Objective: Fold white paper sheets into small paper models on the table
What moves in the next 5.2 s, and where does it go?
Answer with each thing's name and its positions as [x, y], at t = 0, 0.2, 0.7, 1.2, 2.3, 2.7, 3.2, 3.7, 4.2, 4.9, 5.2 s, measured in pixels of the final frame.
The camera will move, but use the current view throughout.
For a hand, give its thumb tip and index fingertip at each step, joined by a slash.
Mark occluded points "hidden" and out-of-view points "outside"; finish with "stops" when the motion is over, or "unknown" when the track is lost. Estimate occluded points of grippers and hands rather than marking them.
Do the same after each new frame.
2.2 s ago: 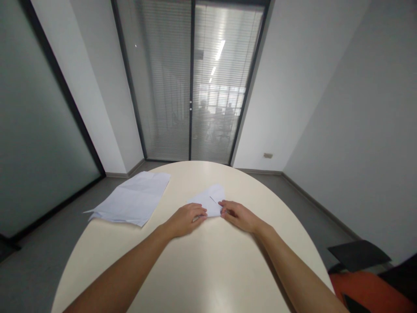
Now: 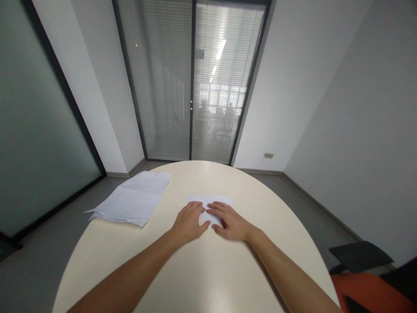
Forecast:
left hand: [208, 221]/[206, 211] [206, 218]/[206, 211] [206, 219]/[206, 209] [206, 218]/[206, 208] [203, 216]/[205, 209] [202, 214]/[204, 209] [208, 224]/[211, 213] [203, 218]/[209, 215] [202, 216]/[206, 210] [206, 219]/[208, 212] [205, 219]/[208, 213]
right hand: [214, 228]/[206, 212] [213, 228]/[205, 211] [213, 227]/[205, 211] [212, 218]/[204, 210] [211, 220]/[205, 207] [212, 218]/[206, 207] [215, 213]/[209, 207] [217, 212]/[213, 210] [214, 227]/[205, 215] [213, 221]/[210, 208] [214, 221]/[211, 210]

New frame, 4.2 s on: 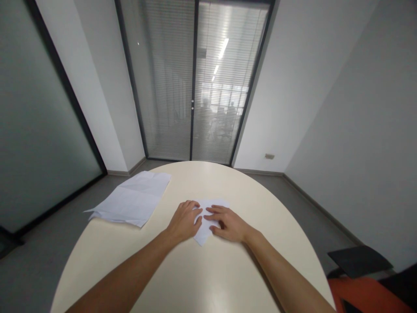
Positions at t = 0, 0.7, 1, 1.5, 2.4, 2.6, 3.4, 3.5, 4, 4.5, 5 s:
left hand: [201, 218]/[205, 212] [205, 221]/[207, 215] [203, 221]/[206, 216] [202, 230]/[210, 222] [203, 221]/[207, 215] [203, 219]/[207, 215] [197, 210]/[200, 207] [195, 210]/[200, 207] [195, 214]/[205, 212] [202, 220]/[209, 215] [202, 221]/[209, 215]
right hand: [212, 229]/[204, 218] [212, 224]/[208, 210] [212, 224]/[210, 212] [218, 220]/[211, 212] [213, 225]/[209, 217] [217, 221]/[211, 217] [225, 210]/[220, 209] [226, 210]/[221, 208] [226, 210]/[219, 207] [231, 211]/[222, 207] [221, 211]/[213, 203]

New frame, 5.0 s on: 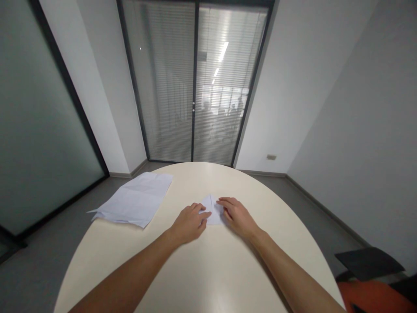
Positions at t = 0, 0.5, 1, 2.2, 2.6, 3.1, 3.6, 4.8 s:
left hand: [205, 221]/[212, 215] [207, 221]/[212, 212] [207, 221]/[211, 212] [210, 219]/[213, 213] [211, 224]/[214, 215] [210, 222]/[213, 212] [206, 216]/[205, 207] [211, 229]/[210, 217]
right hand: [225, 211]/[216, 203] [211, 226]/[211, 208] [211, 226]/[211, 207] [214, 224]/[214, 206] unknown

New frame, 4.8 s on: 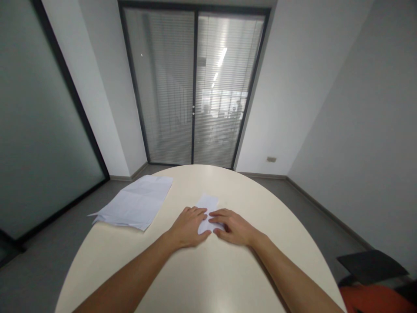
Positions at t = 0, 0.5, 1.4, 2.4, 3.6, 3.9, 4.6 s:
folded white paper: [208, 215] [211, 215] [210, 209] [213, 202] [211, 216] [211, 219] [207, 209]
left hand: [210, 231]/[209, 219] [212, 231]/[209, 223] [208, 220]/[206, 223] [195, 204]/[196, 203] [201, 218]/[208, 218] [208, 223]/[210, 224] [206, 220]/[208, 214]
right hand: [217, 231]/[208, 222] [217, 233]/[210, 221] [219, 225]/[214, 213] [227, 205]/[228, 199] [222, 212]/[217, 205] [215, 223]/[210, 212] [218, 221]/[212, 216]

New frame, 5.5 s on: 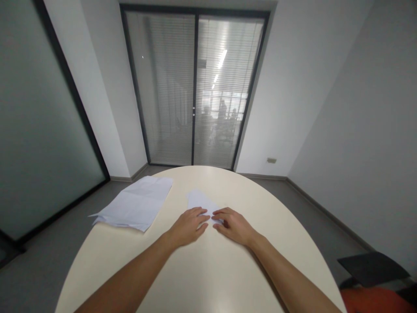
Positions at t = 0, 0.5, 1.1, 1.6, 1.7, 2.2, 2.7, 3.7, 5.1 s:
folded white paper: [203, 208] [203, 208] [204, 208] [204, 209] [204, 209] [204, 208] [203, 208] [215, 217] [217, 226]
left hand: [206, 225]/[211, 218] [206, 225]/[211, 219] [207, 228]/[213, 227] [207, 227]/[213, 227] [207, 226]/[214, 225] [207, 226]/[214, 222] [208, 227]/[214, 224] [203, 223]/[206, 220] [204, 237]/[214, 227]
right hand: [215, 227]/[212, 219] [215, 228]/[213, 222] [215, 228]/[216, 223] [217, 222]/[217, 223] [217, 221]/[217, 222] [217, 216]/[217, 220] [218, 218]/[212, 216] [216, 228]/[212, 213] [232, 209]/[230, 205]

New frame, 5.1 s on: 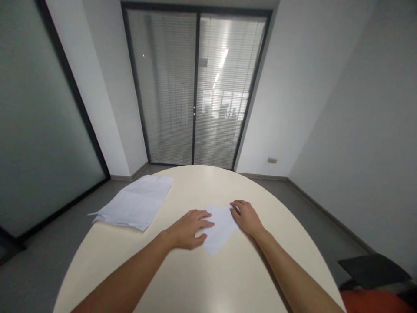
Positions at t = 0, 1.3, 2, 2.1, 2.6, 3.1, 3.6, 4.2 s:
folded white paper: [217, 226] [217, 226] [213, 213] [213, 213] [213, 208] stops
left hand: [204, 237]/[215, 226] [205, 237]/[215, 225] [199, 216]/[203, 218] [200, 217]/[202, 219] [203, 220]/[201, 215] [203, 221]/[201, 214] [198, 213]/[199, 214] [196, 210]/[196, 212]
right hand: [232, 208]/[230, 205] [232, 209]/[227, 208] [226, 215]/[226, 207] [225, 217]/[226, 206] [227, 217]/[226, 208] [228, 214]/[226, 209] [229, 211]/[227, 211] [235, 211]/[231, 208]

